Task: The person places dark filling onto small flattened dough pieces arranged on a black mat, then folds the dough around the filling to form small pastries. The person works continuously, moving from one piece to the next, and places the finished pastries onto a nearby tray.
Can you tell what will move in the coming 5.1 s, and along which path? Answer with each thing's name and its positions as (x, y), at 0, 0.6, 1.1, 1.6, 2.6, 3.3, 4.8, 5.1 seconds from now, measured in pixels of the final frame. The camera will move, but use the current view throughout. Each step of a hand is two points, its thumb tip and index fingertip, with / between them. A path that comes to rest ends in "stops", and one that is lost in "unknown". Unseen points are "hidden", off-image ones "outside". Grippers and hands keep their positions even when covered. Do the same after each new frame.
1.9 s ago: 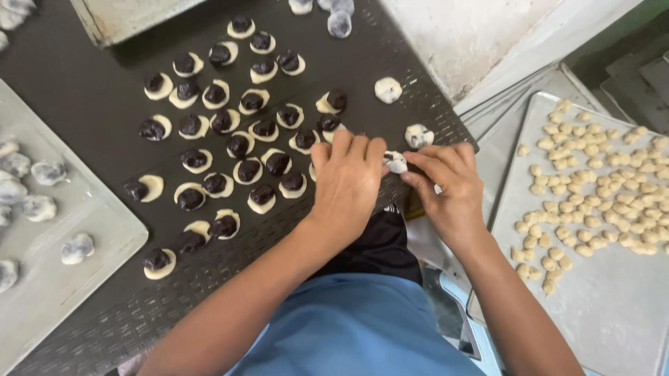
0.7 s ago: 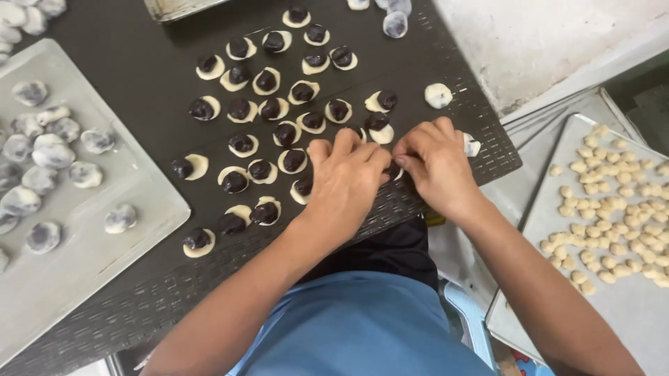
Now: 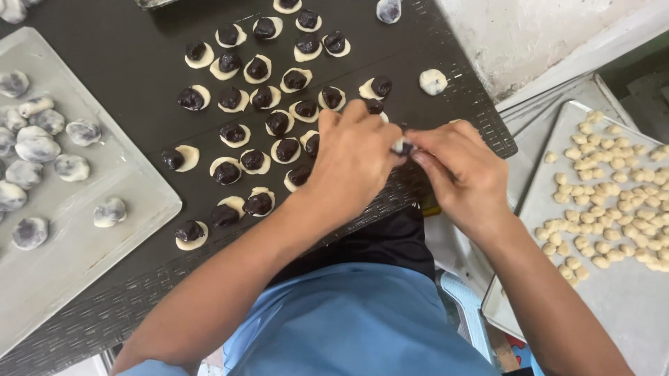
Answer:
round white filled pastry: (463, 131) (463, 131) (463, 131) (463, 131) (463, 131) (463, 131) (455, 120) (445, 108)
dough piece with dark filling: (402, 146) (406, 169) (399, 171) (393, 174) (392, 184) (389, 173) hidden hidden
left hand: (404, 153)/(391, 151) (401, 156)/(399, 153) (381, 167)/(403, 137) (382, 173)/(386, 164) (390, 180)/(388, 170) (367, 164)/(371, 157) (428, 62)/(430, 68) (421, 73)/(432, 54)
right hand: (412, 152)/(407, 141) (409, 181)/(417, 159) (395, 172)/(404, 172) (390, 182)/(401, 180) (388, 170)/(395, 173) (384, 126)/(385, 107) (457, 122)/(459, 94) (443, 123)/(446, 107)

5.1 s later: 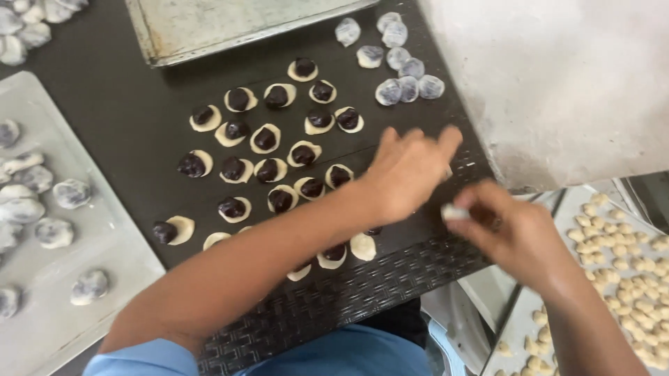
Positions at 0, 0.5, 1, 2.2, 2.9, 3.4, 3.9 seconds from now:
dough piece with dark filling: (349, 119) (349, 119) (348, 127) (434, 249) (424, 247) stops
left hand: (433, 169)/(446, 153) (355, 112)/(344, 116) (351, 128)/(343, 113) (441, 234)/(443, 237) (422, 257)/(427, 244) (370, 224)/(382, 196) (383, 178)/(382, 173)
right hand: (452, 229)/(456, 211) (381, 101)/(382, 101) (350, 121)/(347, 118) (442, 264)/(448, 260) (425, 261)/(435, 259) (401, 206)/(416, 157) (387, 168)/(388, 164)

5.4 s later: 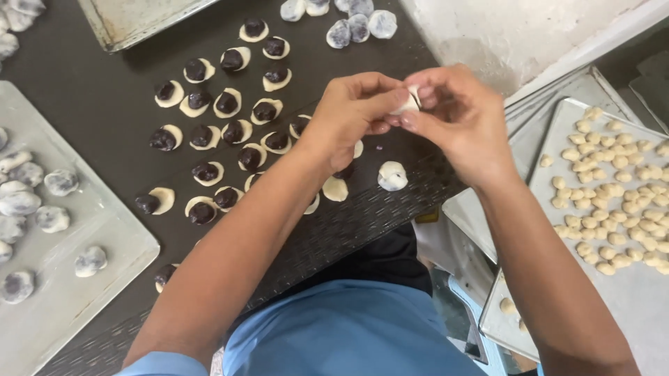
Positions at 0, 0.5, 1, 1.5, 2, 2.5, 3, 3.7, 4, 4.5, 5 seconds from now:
dough piece with dark filling: (409, 100) (412, 122) (404, 125) stops
dough piece with dark filling: (356, 147) (356, 147) (356, 147) (356, 147) (356, 147) (356, 147) (348, 154) (348, 160) (346, 143) (348, 136) (363, 126)
left hand: (408, 97)/(406, 97) (411, 120)/(426, 84) (397, 125)/(388, 116) (390, 130)/(391, 124) (381, 122)/(391, 101) (346, 158)/(351, 152) (344, 155)/(341, 147) (347, 161)/(345, 150) (347, 149)/(345, 132) (355, 113)/(362, 111) (369, 113)/(372, 117)
right hand: (401, 118)/(409, 85) (401, 134)/(417, 108) (412, 141)/(416, 125) (400, 125)/(405, 124) (422, 91)/(424, 93) (359, 127)/(357, 121) (373, 133)/(359, 129) (354, 169)/(355, 149) (346, 145)/(342, 143) (343, 120)/(340, 121) (353, 132)/(358, 129)

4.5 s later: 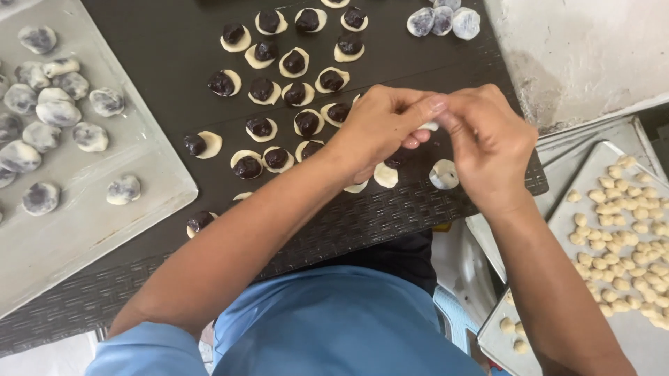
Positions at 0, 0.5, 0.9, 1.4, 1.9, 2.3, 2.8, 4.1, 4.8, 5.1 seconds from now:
dough piece with dark filling: (387, 171) (387, 171) (387, 171) (387, 171) (387, 171) (387, 171) (388, 176) (424, 180) (413, 186) (409, 188)
left hand: (445, 101)/(442, 102) (448, 107)/(447, 111) (409, 115)/(425, 87) (426, 122)/(423, 122) (418, 109)/(424, 106) (403, 153)/(391, 156) (384, 184)/(378, 189) (434, 160)/(436, 149) (405, 194)/(440, 161) (400, 194)/(391, 173)
right hand: (436, 105)/(433, 105) (432, 120)/(439, 119) (427, 122)/(440, 101) (429, 118)/(438, 121) (451, 74)/(449, 81) (437, 81)/(441, 58) (395, 166)/(397, 162) (428, 172)/(429, 170) (409, 189)/(417, 192) (411, 198)/(419, 187)

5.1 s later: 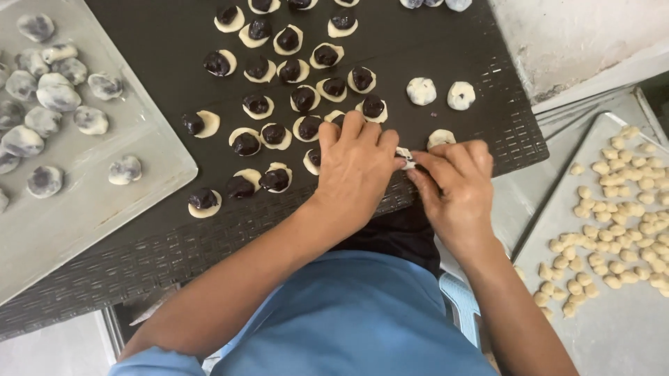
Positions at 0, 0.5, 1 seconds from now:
left hand: (396, 166)/(387, 144) (396, 164)/(399, 151) (377, 144)/(379, 119)
right hand: (407, 168)/(415, 156) (396, 159)/(401, 162) (401, 116)/(402, 94)

